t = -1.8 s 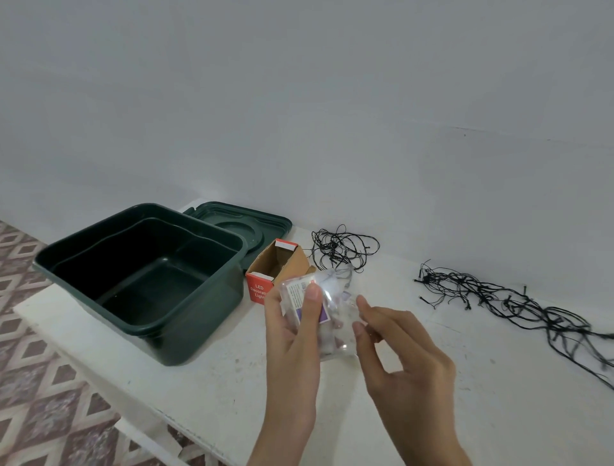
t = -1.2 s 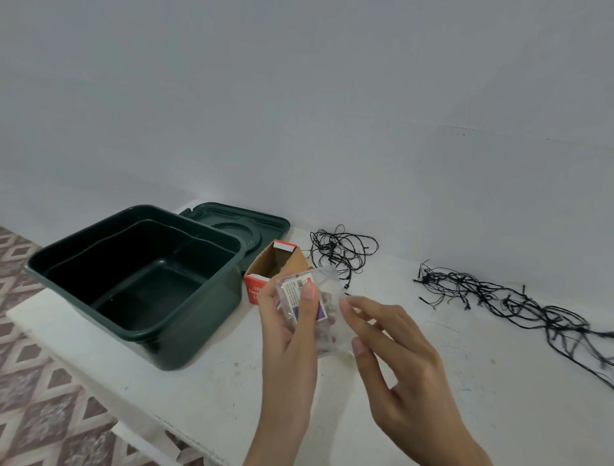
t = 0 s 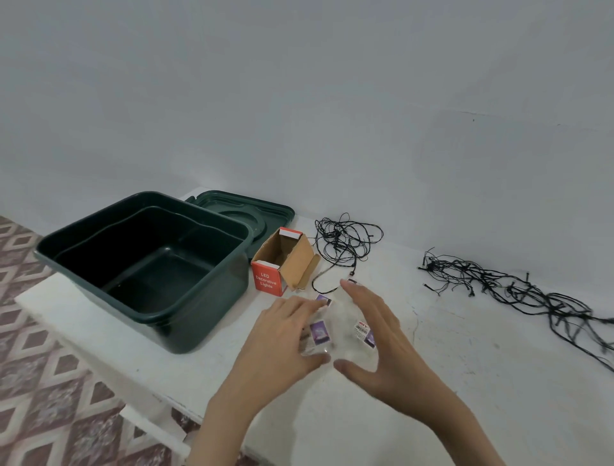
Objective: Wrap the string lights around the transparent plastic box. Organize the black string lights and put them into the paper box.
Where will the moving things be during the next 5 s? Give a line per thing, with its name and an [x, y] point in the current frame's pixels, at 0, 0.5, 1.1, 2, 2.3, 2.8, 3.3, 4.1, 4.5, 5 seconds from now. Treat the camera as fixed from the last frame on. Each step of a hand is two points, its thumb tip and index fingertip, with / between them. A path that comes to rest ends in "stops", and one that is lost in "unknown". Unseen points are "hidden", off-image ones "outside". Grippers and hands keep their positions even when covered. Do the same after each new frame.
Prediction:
black string lights: [345, 240] [345, 240] [345, 240] [345, 240] [345, 240] [364, 237] [574, 191] outside outside outside
small transparent plastic box with purple label: [317, 334] [265, 322] [248, 326] [248, 326] [248, 326] [248, 326] hidden hidden hidden hidden
small transparent plastic box with purple label: [364, 334] [348, 341] [320, 333] [308, 339] hidden hidden hidden hidden hidden hidden
small transparent plastic box with purple label: [353, 284] [353, 284] [356, 290] [335, 315] [335, 315] [335, 315] hidden hidden hidden hidden
left hand: [338, 349]/[329, 290] [284, 325]/[259, 296] [317, 323]/[300, 292] [322, 344]/[315, 314] [330, 311]/[330, 291] [357, 250]/[355, 222] [528, 158]/[536, 187] [501, 250]/[497, 256] unknown
right hand: [335, 359]/[339, 284] [354, 349]/[357, 322] [356, 310]/[358, 287] [342, 282]/[345, 273] [332, 267]/[339, 247] [384, 205]/[377, 201] outside unknown

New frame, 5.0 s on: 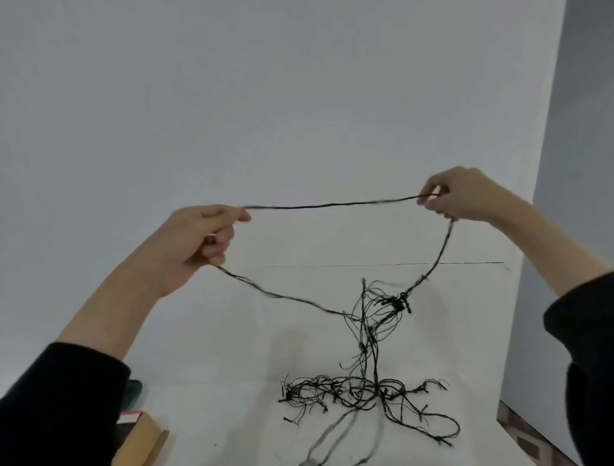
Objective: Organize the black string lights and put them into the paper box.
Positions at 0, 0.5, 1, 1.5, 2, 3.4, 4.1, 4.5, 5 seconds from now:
black string lights: [374, 309] [346, 316] [333, 285] [333, 319] [392, 280] [409, 310] [339, 306] [281, 284] [331, 337]
left hand: [239, 212]/[248, 222] [169, 233]/[167, 243] [221, 225]/[222, 251] [272, 212]/[266, 224] [292, 237]/[287, 256] [297, 272]/[298, 290] [307, 229]/[315, 242] [196, 214]/[202, 222] [262, 228]/[270, 247]
right hand: [428, 205]/[421, 207] [473, 209]/[456, 211] [424, 200]/[422, 216] [388, 252]/[370, 235] [390, 192]/[389, 214] [381, 249]/[386, 263] [372, 272]/[358, 270] [414, 298]/[412, 307] [350, 216]/[344, 235]

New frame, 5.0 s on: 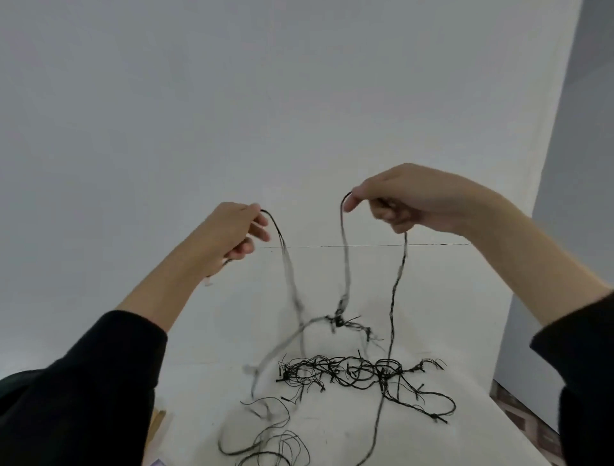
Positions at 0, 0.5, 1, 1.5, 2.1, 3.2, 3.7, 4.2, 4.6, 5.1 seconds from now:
black string lights: [331, 319] [265, 323] [324, 324] [262, 333] [297, 303] [254, 313] [219, 358] [306, 325] [319, 329] [324, 332]
left hand: [257, 204]/[265, 225] [211, 182]/[216, 189] [315, 205]/[322, 229] [238, 213]/[246, 230] [258, 176]/[270, 194] [222, 196]/[232, 209] [170, 243]/[183, 254] [297, 216]/[313, 230] [311, 231]/[312, 249] [331, 189]/[324, 205]
right hand: [353, 190]/[346, 211] [386, 253]/[385, 265] [318, 226]/[324, 244] [389, 242]/[390, 253] [358, 249]/[358, 259] [379, 268]/[386, 282] [418, 256]/[428, 263] [318, 215]/[303, 213] [355, 220]/[352, 221] [299, 291]/[299, 249]

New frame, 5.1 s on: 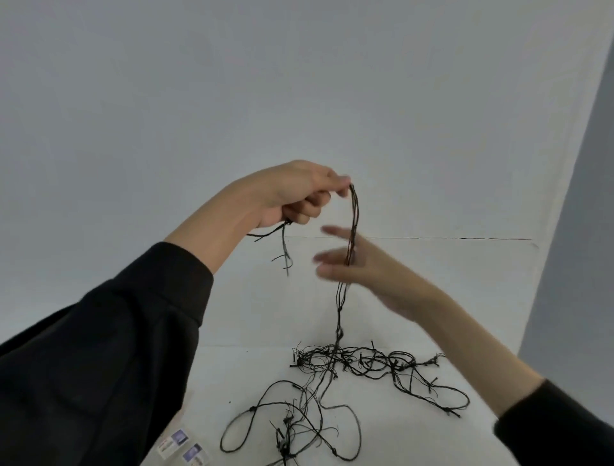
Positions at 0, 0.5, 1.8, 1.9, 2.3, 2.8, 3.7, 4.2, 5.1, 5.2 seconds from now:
black string lights: [339, 317] [315, 291] [384, 200] [389, 204] [350, 249] [369, 262] [367, 263] [336, 249] [343, 233] [338, 238]
left hand: [349, 177]/[342, 193] [230, 190]/[224, 202] [299, 176]/[308, 189] [303, 187]/[300, 178] [375, 305]/[378, 304] [364, 320]/[369, 319] [414, 105]/[351, 95] [362, 234]/[364, 254] [227, 264]/[227, 281] [229, 277]/[221, 297]
right hand: [315, 276]/[316, 237] [368, 248]/[374, 267] [380, 69]/[353, 52] [378, 81]/[349, 69] [367, 93]/[342, 77] [403, 87]/[378, 72] [380, 112]/[352, 109] [432, 80]/[421, 63] [509, 166]/[494, 153] [489, 157]/[477, 145]

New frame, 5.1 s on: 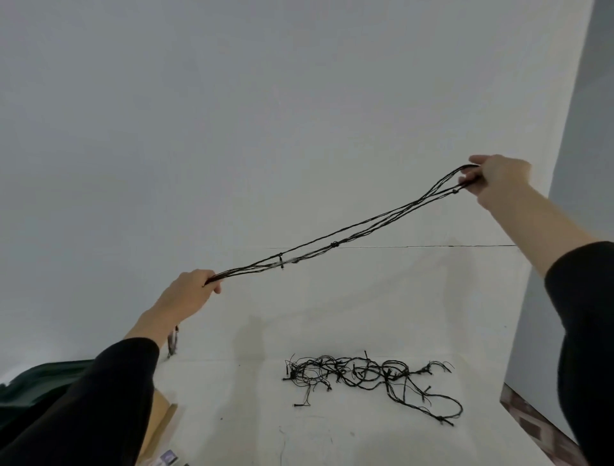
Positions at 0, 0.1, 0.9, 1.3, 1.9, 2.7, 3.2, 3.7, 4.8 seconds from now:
black string lights: [331, 244] [326, 249] [305, 245] [337, 240] [272, 208] [281, 252] [271, 289] [290, 279] [267, 376]
left hand: [217, 278]/[217, 295] [219, 291]/[211, 311] [294, 385]/[283, 353] [355, 247]/[362, 250] [282, 188]/[278, 200] [288, 177]/[293, 191] [311, 196]/[313, 211] [239, 231]/[244, 236] [298, 367]/[295, 388]
right hand: [488, 176]/[473, 165] [470, 168]/[457, 158] [328, 57]/[314, 44] [372, 64]/[363, 53] [427, 267]/[418, 260] [271, 346]/[270, 334] [262, 256]/[320, 210] [305, 301]/[316, 320] [281, 344]/[280, 351]

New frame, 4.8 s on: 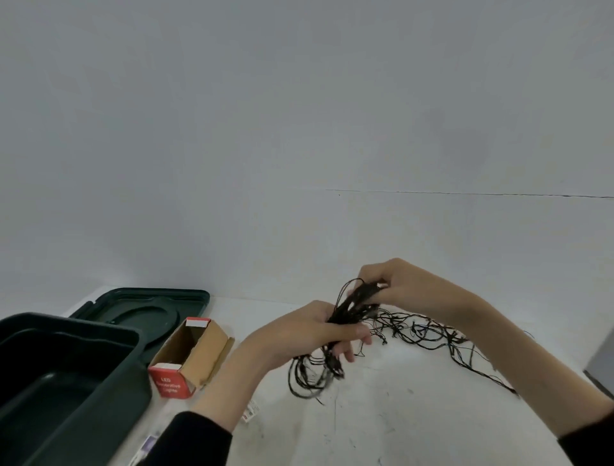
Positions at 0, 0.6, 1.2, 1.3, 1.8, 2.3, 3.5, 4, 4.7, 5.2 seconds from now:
black string lights: [334, 331] [283, 335] [126, 393] [124, 395] [233, 365] [294, 373] [329, 453] [332, 436] [352, 435] [331, 386]
red cardboard LED lights box: [188, 358] [188, 358] [185, 357] [189, 349] [351, 416] [342, 437] [335, 452] [339, 440] [355, 443] [329, 387]
left hand: [371, 327]/[367, 349] [288, 293]/[285, 322] [117, 337]/[115, 365] [114, 339]/[112, 366] [231, 312]/[225, 338] [298, 318]/[293, 347] [354, 450]/[356, 456] [322, 409]/[332, 393] [353, 451]/[351, 385] [345, 412]/[332, 350]
right hand: [350, 299]/[350, 307] [283, 344]/[277, 345] [198, 355]/[188, 348] [201, 344]/[199, 344] [317, 379]/[325, 371] [349, 383]/[340, 374] [358, 428]/[357, 428] [344, 416]/[349, 429] [367, 412]/[338, 420] [397, 376]/[379, 362]

